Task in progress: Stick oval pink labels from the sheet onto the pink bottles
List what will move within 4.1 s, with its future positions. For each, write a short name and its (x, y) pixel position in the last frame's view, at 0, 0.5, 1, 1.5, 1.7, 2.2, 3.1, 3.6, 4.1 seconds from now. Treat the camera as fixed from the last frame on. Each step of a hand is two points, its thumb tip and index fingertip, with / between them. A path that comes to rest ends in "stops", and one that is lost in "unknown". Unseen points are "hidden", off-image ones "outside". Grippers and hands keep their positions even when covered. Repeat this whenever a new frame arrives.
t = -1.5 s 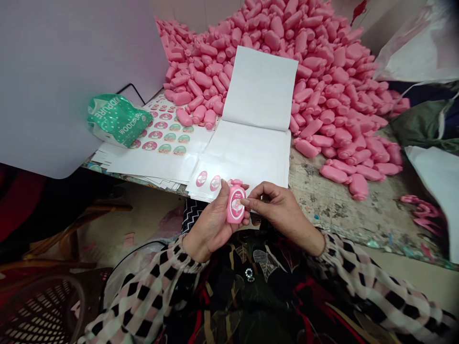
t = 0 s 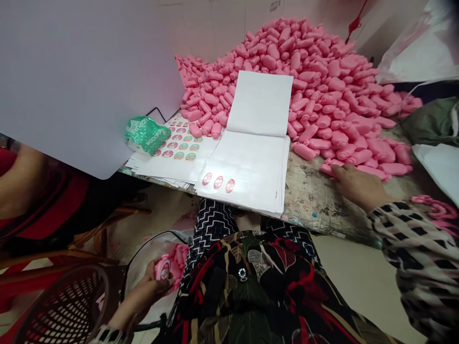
pink plastic bottle: (329, 170) (302, 172) (235, 204) (207, 184) (213, 179) (214, 180) (218, 197) (217, 202) (214, 204)
left hand: (176, 278)/(168, 256) (179, 254)/(178, 245) (243, 218)/(246, 207) (220, 194)/(219, 190) (221, 187)/(221, 187) (221, 191)/(220, 186) (225, 209)/(234, 192) (224, 209)/(237, 191) (225, 213)/(235, 195)
right hand: (336, 177)/(333, 171) (311, 174)/(308, 167) (243, 207)/(241, 199) (243, 180)/(242, 180) (240, 181)/(242, 183) (240, 182)/(241, 185) (235, 183)/(239, 188) (231, 179)/(236, 186) (237, 177)/(242, 182)

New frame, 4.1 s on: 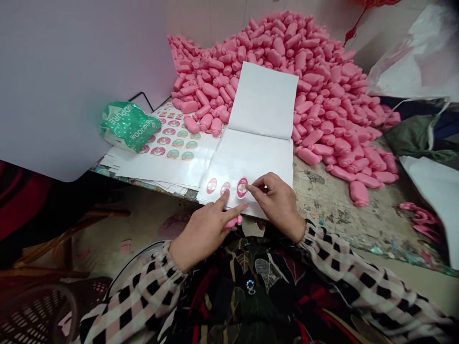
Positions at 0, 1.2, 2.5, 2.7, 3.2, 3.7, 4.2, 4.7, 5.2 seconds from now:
pink plastic bottle: (234, 222) (231, 212) hidden hidden hidden hidden hidden hidden hidden
pink plastic bottle: (308, 156) (308, 156) (305, 157) (298, 160) (200, 195) (221, 213) (225, 218) stops
oval pink label: (242, 187) (235, 213) hidden hidden hidden hidden hidden hidden hidden
left hand: (235, 225)/(247, 204) (243, 200)/(244, 194) (173, 275)/(175, 260) (224, 230)/(229, 218) (219, 194)/(214, 190) (221, 217)/(228, 199) (220, 222)/(234, 201) (226, 217)/(236, 195) (226, 218)/(236, 197)
right hand: (251, 185)/(254, 190) (243, 208)/(247, 210) (303, 163)/(308, 160) (299, 165)/(300, 164) (244, 192)/(239, 193) (238, 185)/(238, 188) (237, 189)/(235, 192) (231, 187)/(234, 192) (232, 180)/(236, 186)

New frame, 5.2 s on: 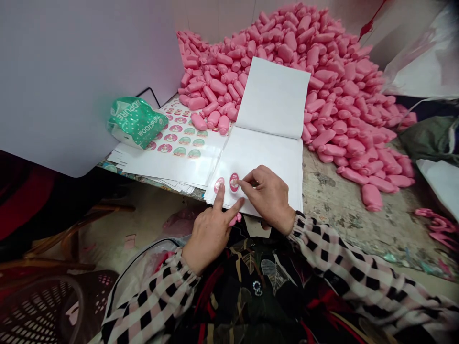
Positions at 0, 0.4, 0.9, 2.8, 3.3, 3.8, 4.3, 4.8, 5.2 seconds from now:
pink plastic bottle: (236, 218) (219, 221) (235, 217) hidden hidden hidden hidden hidden hidden
pink plastic bottle: hidden hidden hidden hidden (355, 163) (211, 217) (219, 210) (221, 211) (223, 213)
oval pink label: (235, 182) (240, 203) (235, 214) hidden hidden hidden hidden hidden hidden
small metal peeling tool: hidden hidden hidden hidden hidden (233, 191) (229, 180) (228, 183) (227, 184)
left hand: (233, 219)/(244, 198) (209, 198)/(232, 199) (226, 191)/(247, 197) (174, 270)/(173, 256) (206, 260)/(216, 246) (222, 203)/(217, 200) (220, 215)/(227, 195) stops
right hand: (242, 181)/(245, 187) (249, 197)/(257, 203) (245, 211)/(251, 214) (330, 168)/(327, 161) (337, 166)/(349, 158) (236, 194)/(231, 194) (232, 181)/(232, 183) (233, 183)/(231, 186) (230, 185)/(228, 189)

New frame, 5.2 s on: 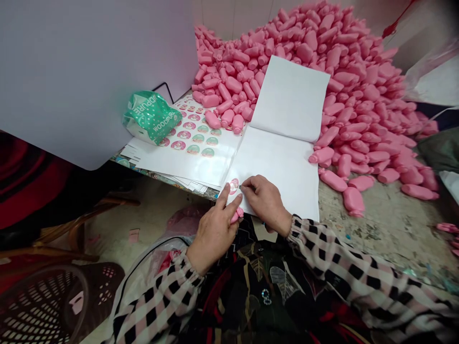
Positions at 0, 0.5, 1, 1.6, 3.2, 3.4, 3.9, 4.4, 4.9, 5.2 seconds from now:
pink plastic bottle: (237, 215) (238, 216) (218, 223) (236, 218) hidden hidden hidden hidden hidden hidden
pink plastic bottle: (354, 201) (354, 201) (354, 201) (354, 201) (360, 196) (372, 190) (256, 254) (239, 229) (252, 225) (253, 220)
oval pink label: (234, 185) (233, 185) (248, 186) (238, 217) hidden hidden hidden hidden hidden hidden
small metal peeling tool: (242, 185) hidden hidden hidden hidden hidden hidden (257, 194) (262, 191) (276, 177)
left hand: (237, 218)/(243, 195) (237, 217)/(243, 193) (233, 217)/(230, 196) (228, 190)/(251, 193) (174, 266)/(172, 264) (193, 255)/(193, 257) (270, 274)/(270, 229) (241, 235)/(246, 206) (275, 234)/(266, 209) (277, 214)/(264, 197)
right hand: (245, 186)/(243, 190) (238, 182)/(243, 186) (253, 184)/(261, 189) (248, 216)/(255, 217) (360, 207)/(359, 207) (374, 201)/(372, 199) (269, 248)/(257, 237) (263, 194)/(261, 197) (269, 190)/(264, 192) (289, 173)/(287, 169)

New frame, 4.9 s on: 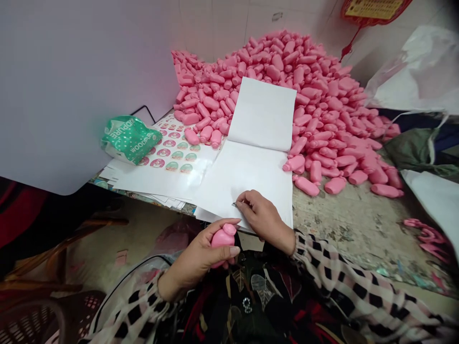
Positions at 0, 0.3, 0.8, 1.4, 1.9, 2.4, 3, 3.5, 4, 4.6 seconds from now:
pink plastic bottle: (223, 239) (228, 232) (251, 163) (275, 80) (266, 92) (256, 133) (264, 159) (279, 169) stops
white label backing sheet: (247, 184) (247, 184) (262, 155) (291, 104) (268, 112) (267, 106) (266, 112) stops
small metal peeling tool: (235, 204) (248, 189) (266, 168) (285, 145) hidden hidden hidden (293, 173) (289, 173) (289, 174)
left hand: (241, 247)/(239, 222) (244, 227)/(238, 209) (253, 174)/(244, 157) (285, 83)/(282, 80) (275, 96)/(273, 80) (254, 143)/(255, 138) (264, 147)/(263, 155) (278, 180)/(273, 178) (280, 183)/(275, 175) (282, 185)/(279, 173)
right hand: (241, 203)/(238, 205) (260, 184)/(260, 180) (298, 162)/(296, 159) (295, 139)/(293, 132) (263, 132)/(263, 126) (264, 136)/(261, 132) (306, 185)/(306, 187) (298, 172)/(295, 177) (292, 172)/(291, 175) (291, 173)/(290, 176)

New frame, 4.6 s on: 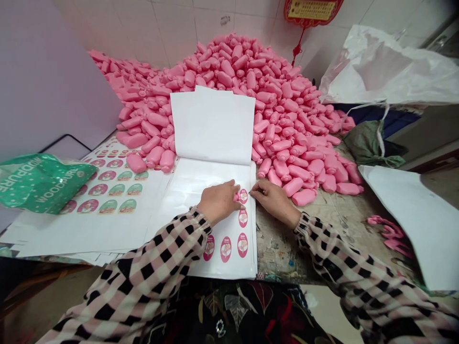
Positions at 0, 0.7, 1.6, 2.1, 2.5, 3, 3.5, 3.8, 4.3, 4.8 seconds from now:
pink plastic bottle: (237, 196) (238, 196) (224, 210) (227, 212) (229, 214) (196, 273) outside hidden hidden hidden
pink plastic bottle: (269, 200) (269, 200) (269, 200) (269, 200) (269, 200) (276, 204) (284, 207) (274, 217) (220, 231) (236, 223)
oval pink label: (243, 196) (243, 197) (230, 212) (229, 214) (232, 213) (196, 277) hidden hidden hidden hidden
small metal peeling tool: (251, 192) hidden hidden hidden hidden hidden hidden hidden (254, 212) (252, 211)
left hand: (244, 207)/(241, 192) (244, 208)/(243, 188) (214, 182)/(235, 194) (218, 184)/(240, 196) (243, 212)/(242, 204) (212, 311)/(208, 248) outside (166, 326)/(177, 302) (237, 241)/(231, 241) (244, 233)/(244, 215)
right hand: (252, 191)/(253, 194) (249, 191)/(254, 195) (239, 206)/(245, 210) (236, 209)/(243, 212) (242, 209)/(246, 213) (251, 213)/(256, 212) (280, 211)/(288, 204) (268, 221)/(270, 211) (259, 215)/(254, 215) (255, 211)/(256, 213)

